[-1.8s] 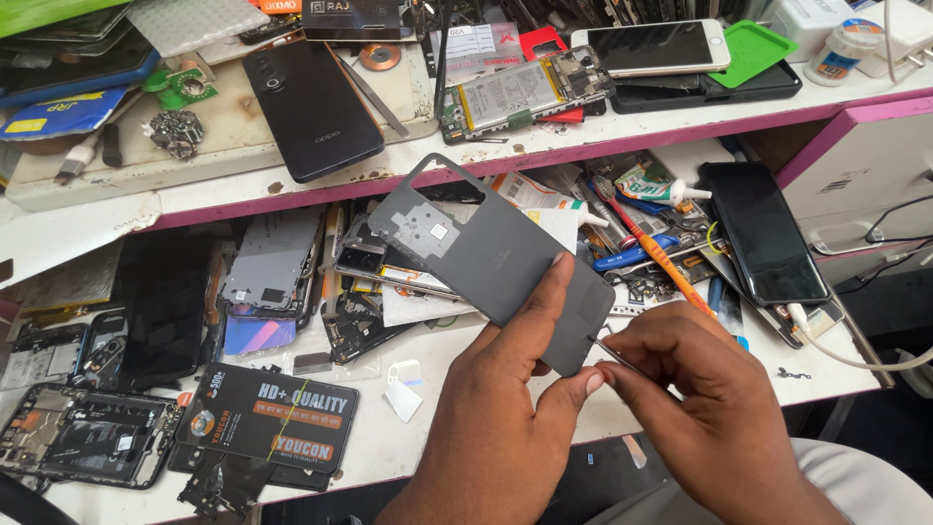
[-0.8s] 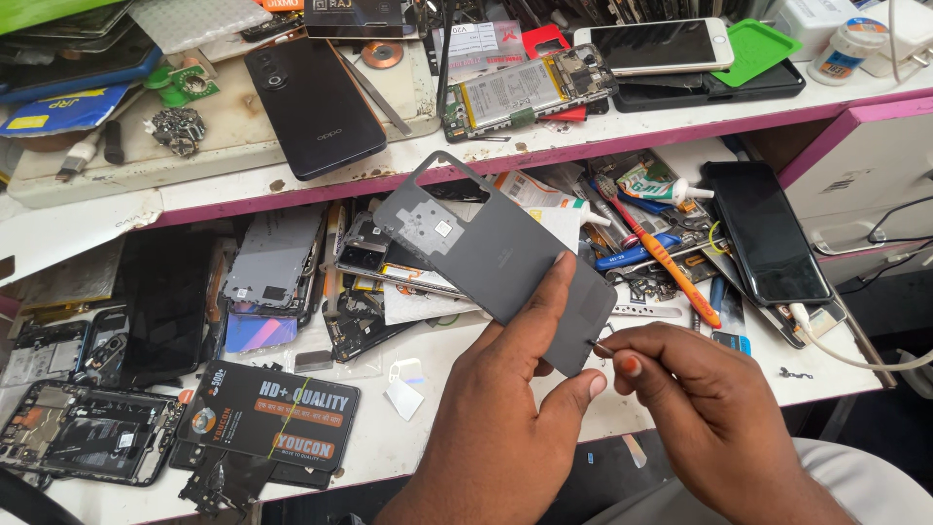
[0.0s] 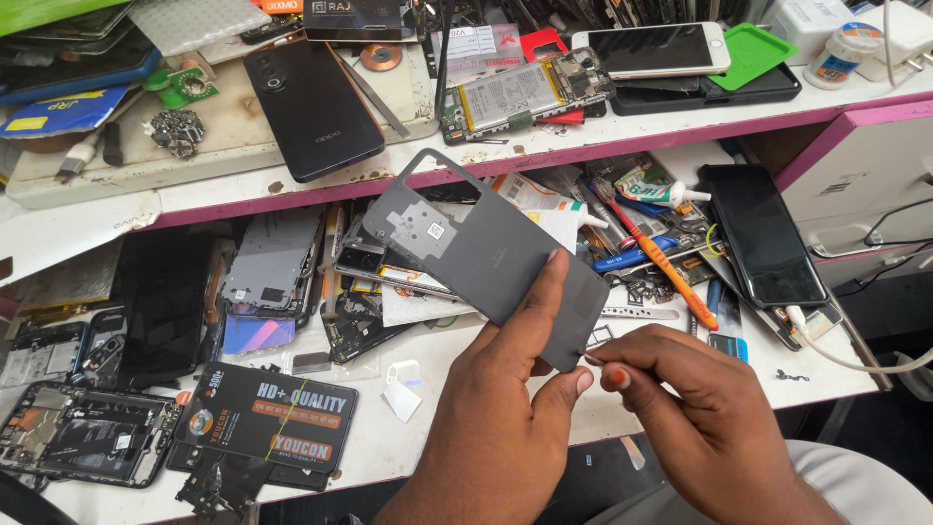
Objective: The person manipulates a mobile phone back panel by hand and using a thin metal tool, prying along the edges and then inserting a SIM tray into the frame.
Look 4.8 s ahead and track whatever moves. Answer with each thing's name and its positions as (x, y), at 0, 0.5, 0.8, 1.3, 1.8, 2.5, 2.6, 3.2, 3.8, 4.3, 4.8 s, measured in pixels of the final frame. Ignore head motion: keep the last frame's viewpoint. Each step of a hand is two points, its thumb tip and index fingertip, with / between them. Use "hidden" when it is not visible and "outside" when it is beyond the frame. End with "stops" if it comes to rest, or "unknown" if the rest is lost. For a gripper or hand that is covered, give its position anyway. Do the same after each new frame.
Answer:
thin metal pry tool: (599, 362) (593, 354) (595, 351) (599, 372) (592, 377) (602, 384) (597, 380) (593, 361) (597, 359) (598, 363) (591, 370)
left hand: (579, 375)/(560, 251) (578, 379)/(557, 252) (573, 371)/(554, 257) (570, 362)/(558, 266) (572, 364)/(562, 266) (577, 363)/(572, 271) (577, 362)/(576, 273) (574, 380)/(566, 260) (567, 379)/(556, 259) (585, 369)/(568, 263) (575, 359)/(567, 268)
right hand: (614, 375)/(603, 361) (613, 377)/(606, 352) (614, 376)/(609, 354) (593, 390)/(600, 367) (601, 392)/(583, 369) (593, 389)/(602, 376) (597, 389)/(602, 378) (607, 382)/(600, 360) (605, 377)/(604, 355) (598, 379)/(609, 362) (601, 388)/(595, 372)

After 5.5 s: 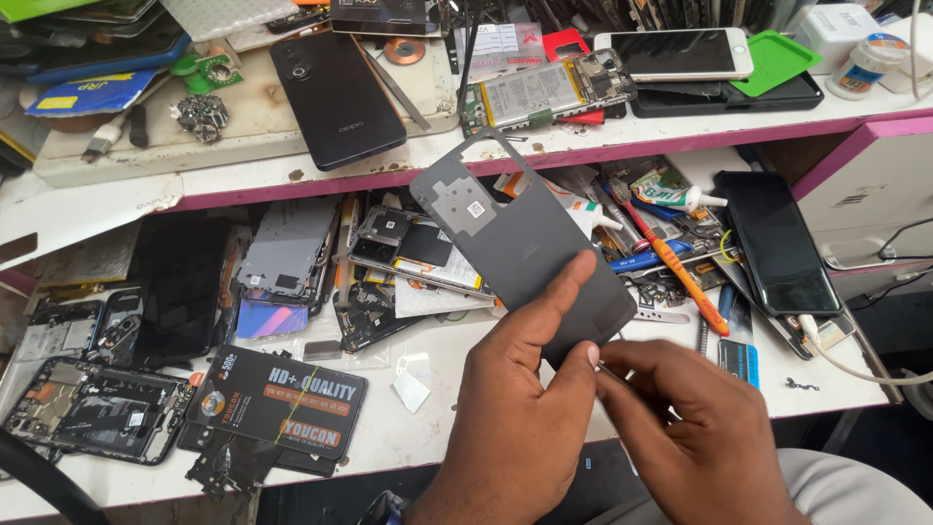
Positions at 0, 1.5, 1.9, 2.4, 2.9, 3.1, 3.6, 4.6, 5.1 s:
thin metal pry tool: (612, 373) (627, 356) (619, 350) (618, 352) (619, 359) (615, 356) (626, 345) (603, 369) (604, 369)
left hand: (592, 352)/(590, 263) (604, 375)/(581, 249) (601, 371)/(578, 252) (606, 370)/(582, 246) (598, 376)/(581, 251) (598, 378)/(583, 255) (600, 370)/(580, 252) (593, 356)/(581, 264) (592, 351)/(575, 259)
right hand: (608, 388)/(609, 358) (630, 372)/(639, 355) (640, 370)/(628, 348) (631, 370)/(628, 351) (623, 378)/(631, 355) (630, 377)/(629, 358) (644, 366)/(640, 345) (620, 386)/(604, 365) (609, 389)/(616, 375)

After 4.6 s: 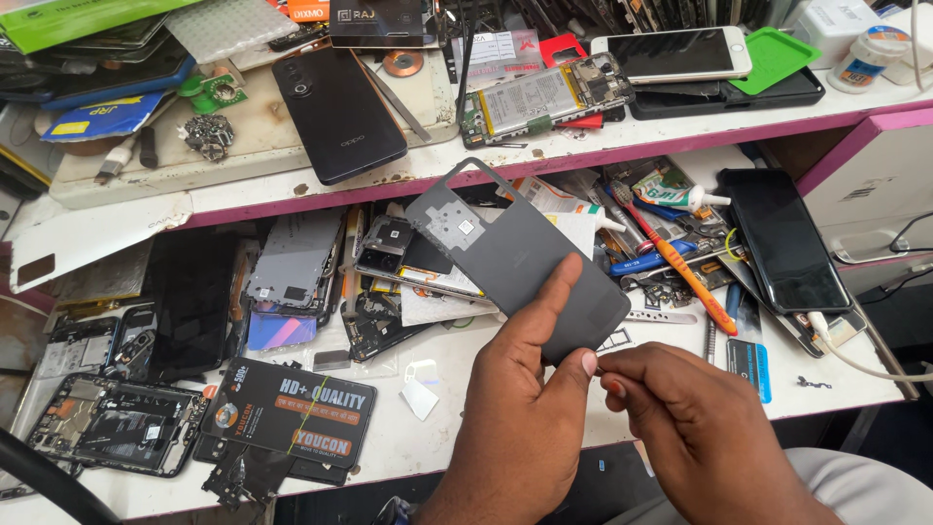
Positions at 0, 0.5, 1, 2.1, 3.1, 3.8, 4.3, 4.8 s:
dark grey phone back panel: (518, 262) (511, 264) (519, 269) (512, 266) (511, 266) (536, 277) (535, 264) (552, 258)
thin metal pry tool: (604, 373) (605, 373) (597, 377) (613, 358) (613, 359) (641, 345) (623, 351) (615, 361)
left hand: (591, 360)/(577, 269) (590, 356)/(571, 265) (590, 361)/(575, 271) (591, 376)/(573, 261) (586, 369)/(570, 254) (595, 354)/(587, 276) (586, 343)/(580, 335) (603, 356)/(582, 331)
right hand: (621, 390)/(604, 369) (611, 393)/(617, 379) (613, 395)/(600, 389) (631, 378)/(620, 362) (636, 377)/(618, 360) (654, 364)/(646, 351) (636, 373)/(634, 355) (628, 389)/(625, 369)

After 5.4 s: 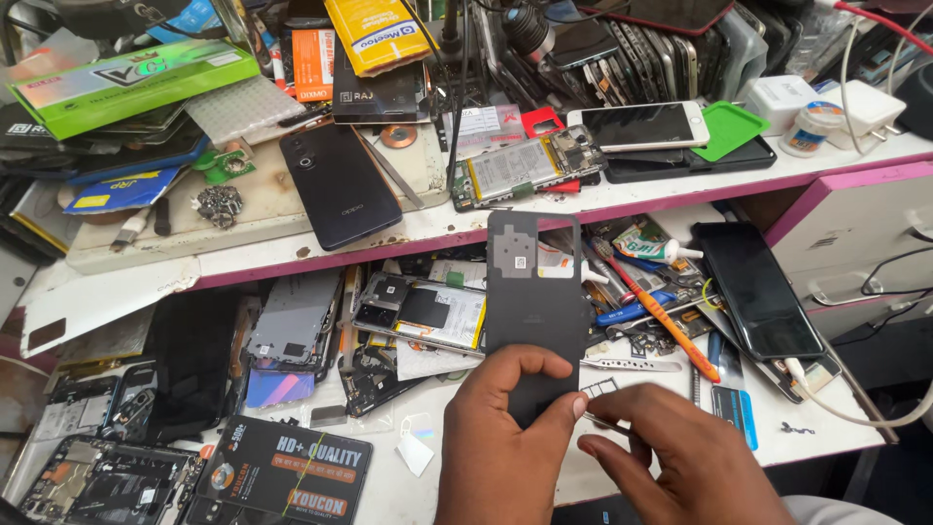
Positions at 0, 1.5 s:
dark grey phone back panel: (534, 318) (512, 310)
thin metal pry tool: (609, 424) (608, 405)
left hand: (580, 398)/(559, 367) (545, 371)/(552, 353)
right hand: (599, 446)/(605, 419) (626, 419)/(612, 398)

